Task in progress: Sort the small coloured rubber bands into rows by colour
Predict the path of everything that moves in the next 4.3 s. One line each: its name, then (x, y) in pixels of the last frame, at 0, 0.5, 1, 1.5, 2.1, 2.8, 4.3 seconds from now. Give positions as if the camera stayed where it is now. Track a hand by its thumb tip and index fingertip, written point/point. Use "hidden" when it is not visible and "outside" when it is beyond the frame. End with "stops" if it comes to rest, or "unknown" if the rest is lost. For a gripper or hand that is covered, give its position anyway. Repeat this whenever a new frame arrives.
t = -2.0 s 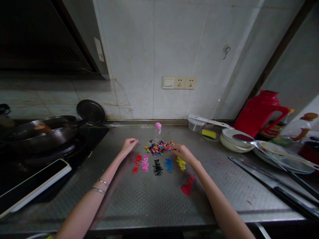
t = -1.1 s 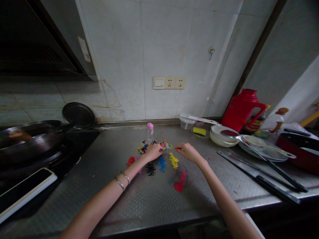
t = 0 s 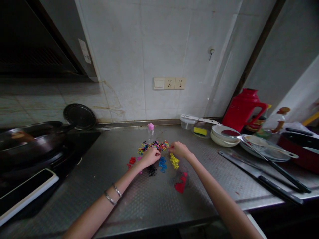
small yellow rubber band: hidden hidden hidden (140, 150) (139, 149) (168, 155) hidden
left hand: (160, 156)/(161, 157) (153, 148)/(154, 149) (145, 149)/(147, 149) (138, 152)/(139, 153) (138, 151)/(139, 152) (165, 156)/(166, 156) (134, 146)/(135, 148)
right hand: (171, 151)/(171, 151) (171, 149)/(167, 145) (166, 155)/(160, 155) (170, 151)/(167, 151) (171, 149)/(168, 149) (176, 147)/(173, 147) (175, 152)/(173, 151)

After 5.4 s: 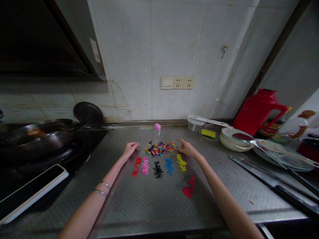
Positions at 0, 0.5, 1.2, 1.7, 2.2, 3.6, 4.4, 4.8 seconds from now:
small pink rubber band: hidden hidden hidden hidden (177, 150) (148, 159) hidden hidden
left hand: (139, 143)/(140, 147) (138, 143)/(140, 147) (138, 144)/(140, 147) (142, 143)/(143, 146) (174, 151)/(177, 150) (147, 158)/(149, 159) (145, 151)/(145, 152) (139, 145)/(139, 145)
right hand: (181, 150)/(177, 140) (183, 152)/(177, 143) (182, 153)/(178, 148) (186, 152)/(180, 148) (188, 152)/(183, 150) (188, 151)/(184, 150) (188, 150)/(184, 150) (180, 150)/(179, 148)

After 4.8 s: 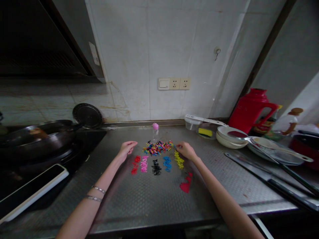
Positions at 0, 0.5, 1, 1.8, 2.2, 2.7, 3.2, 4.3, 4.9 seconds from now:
small blue rubber band: hidden hidden hidden (145, 151) (141, 146) (163, 157) (165, 157) hidden hidden
left hand: (138, 144)/(137, 144) (136, 143)/(136, 144) (141, 147)/(141, 147) (144, 152)/(144, 154) (140, 146)/(141, 147) (161, 156)/(162, 158) (162, 156)/(164, 159) (163, 154)/(163, 155) (169, 151)/(170, 151)
right hand: (178, 149)/(177, 147) (176, 147)/(173, 145) (168, 154)/(165, 153) (174, 148)/(171, 147) (176, 147)/(173, 147) (177, 148)/(174, 147) (171, 150)/(168, 147) (181, 151)/(178, 152) (181, 148)/(178, 148)

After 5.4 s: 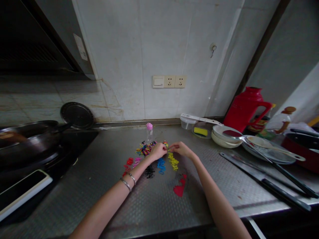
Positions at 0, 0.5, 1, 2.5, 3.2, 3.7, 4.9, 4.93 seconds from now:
left hand: (166, 151)/(167, 152) (160, 147)/(160, 148) (135, 138)/(136, 141) (134, 139)/(135, 142) (134, 139)/(135, 142) (140, 147)/(140, 148) (148, 149)/(149, 151) (148, 149)/(149, 151)

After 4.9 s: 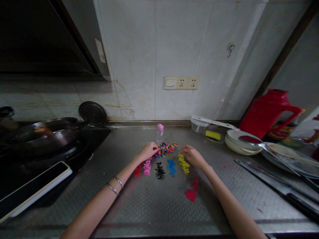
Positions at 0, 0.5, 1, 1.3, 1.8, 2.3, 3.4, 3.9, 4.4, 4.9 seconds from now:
left hand: (158, 149)/(159, 151) (154, 147)/(154, 148) (154, 151)/(154, 151) (154, 149)/(155, 151) (150, 155)/(150, 157) (148, 153)/(147, 156) (150, 156)/(150, 157) (149, 158)/(148, 159) (144, 153)/(144, 153) (142, 152)/(142, 152)
right hand: (187, 154)/(181, 155) (187, 155)/(181, 155) (187, 155)/(182, 155) (187, 154)/(182, 156) (187, 155)/(182, 156) (187, 154)/(182, 155) (187, 154)/(182, 156) (187, 155)/(182, 156) (186, 154)/(181, 154) (177, 152)/(173, 152)

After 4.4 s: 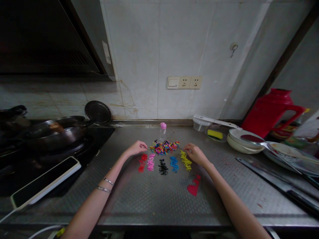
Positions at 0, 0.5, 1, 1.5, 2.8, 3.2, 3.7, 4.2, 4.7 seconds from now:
right hand: (188, 151)/(183, 152) (179, 149)/(176, 150) (173, 151)/(172, 152) (172, 150)/(173, 152) (170, 145)/(169, 146) (179, 146)/(176, 145) (179, 146)/(176, 146) (181, 146)/(177, 145) (183, 145)/(180, 144)

